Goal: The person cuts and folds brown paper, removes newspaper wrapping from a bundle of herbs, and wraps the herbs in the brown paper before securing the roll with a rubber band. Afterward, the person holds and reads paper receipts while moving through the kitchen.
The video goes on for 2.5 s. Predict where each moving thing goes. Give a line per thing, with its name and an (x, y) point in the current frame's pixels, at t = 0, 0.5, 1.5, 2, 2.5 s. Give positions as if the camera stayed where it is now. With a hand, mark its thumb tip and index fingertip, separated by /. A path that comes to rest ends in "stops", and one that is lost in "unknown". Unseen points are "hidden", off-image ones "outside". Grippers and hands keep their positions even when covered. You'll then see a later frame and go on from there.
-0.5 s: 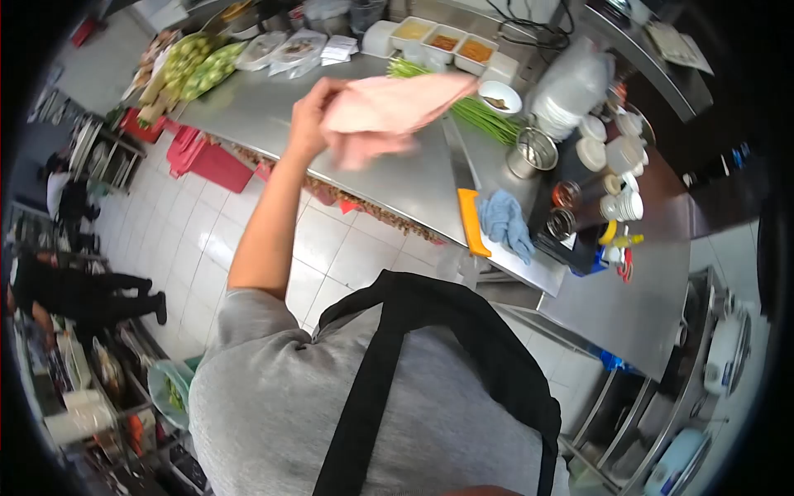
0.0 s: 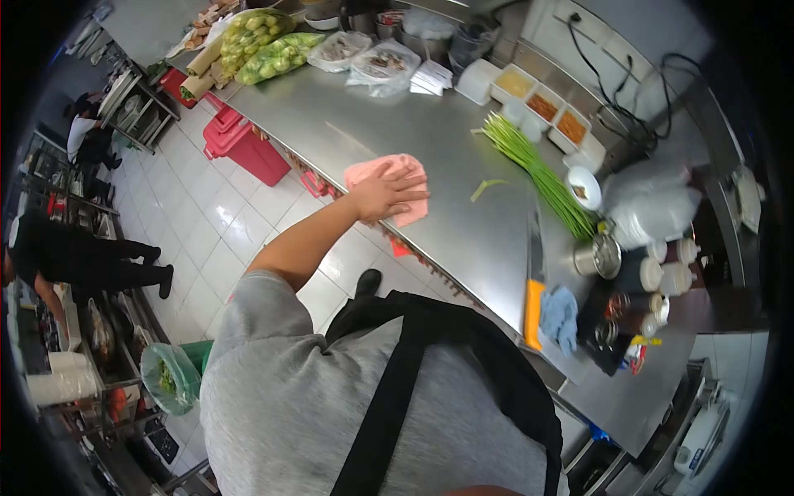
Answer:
pink cloth: (390, 186) (458, 221) (578, 296) stops
left hand: (405, 206)/(423, 189) (209, 153)/(205, 160) (474, 194)/(474, 187) (509, 262)/(533, 248) (390, 220)/(402, 205)
right hand: (474, 321)/(470, 322) (445, 341)/(445, 348) (538, 254)/(546, 245) (551, 321)/(556, 315) (504, 351)/(505, 351)

